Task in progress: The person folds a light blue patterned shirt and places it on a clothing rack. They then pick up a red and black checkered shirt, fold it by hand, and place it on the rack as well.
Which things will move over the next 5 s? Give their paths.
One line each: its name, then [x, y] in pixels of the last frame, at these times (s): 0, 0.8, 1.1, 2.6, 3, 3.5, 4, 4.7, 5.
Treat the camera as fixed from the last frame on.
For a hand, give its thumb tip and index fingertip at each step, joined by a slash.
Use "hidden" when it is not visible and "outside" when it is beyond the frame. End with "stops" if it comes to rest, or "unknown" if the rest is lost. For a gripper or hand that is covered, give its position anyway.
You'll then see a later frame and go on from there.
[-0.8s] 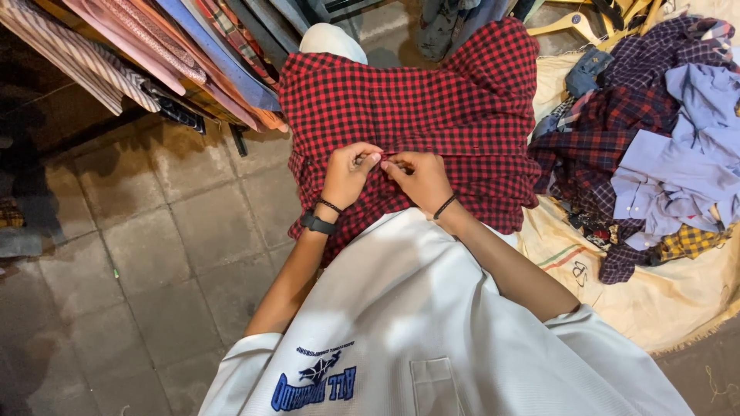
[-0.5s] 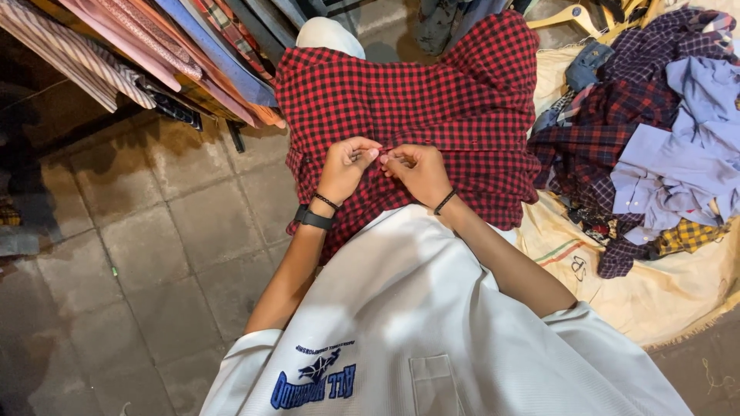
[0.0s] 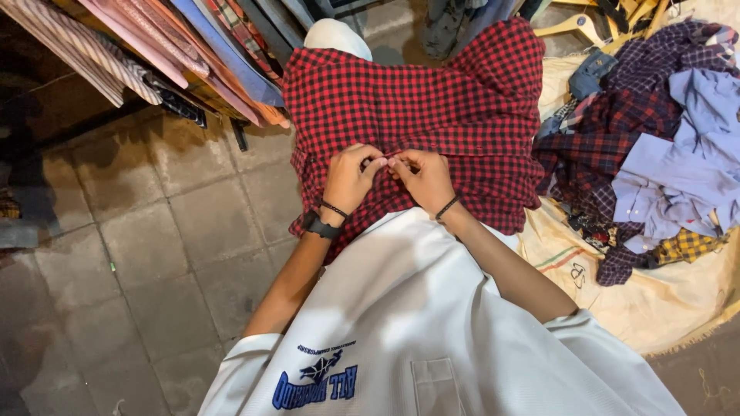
red and black checkered shirt: [419, 128] [420, 128] [422, 130] [424, 136] [415, 136] [409, 143] stops
left hand: [385, 162]/[385, 158] [386, 156]/[390, 155] [378, 151]/[382, 152] [380, 64]/[373, 60] [331, 183]/[304, 147] [317, 220]/[310, 216] [299, 213]/[303, 213] [302, 204]/[309, 209] [301, 204]/[307, 206]
right hand: [393, 163]/[387, 160] [395, 161]/[388, 159] [396, 162]/[389, 160] [409, 214]/[408, 216] [481, 130]/[500, 97] [313, 209]/[313, 209] [315, 213]/[316, 210] [315, 202]/[313, 199] [319, 205]/[316, 201]

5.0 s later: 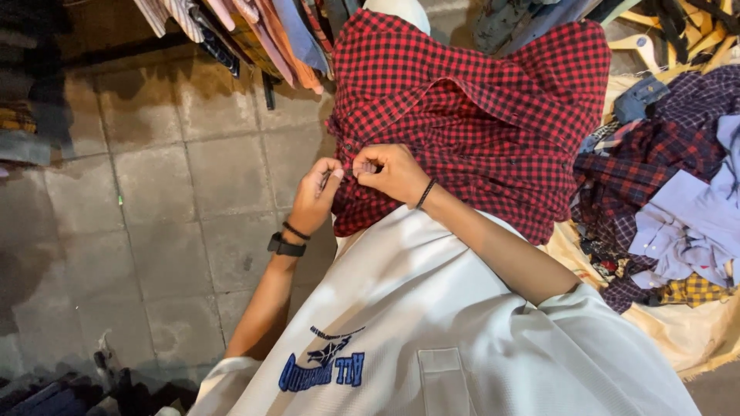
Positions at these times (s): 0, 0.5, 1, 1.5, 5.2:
red and black checkered shirt: [459, 129] [459, 127] [458, 128] [462, 130] outside
left hand: [338, 172]/[343, 175] [344, 165]/[344, 167] [345, 165]/[346, 165] [297, 144]/[297, 145] unknown
right hand: [356, 176]/[354, 171] [356, 166]/[351, 163] [355, 164]/[351, 157] [350, 196]/[350, 195] outside

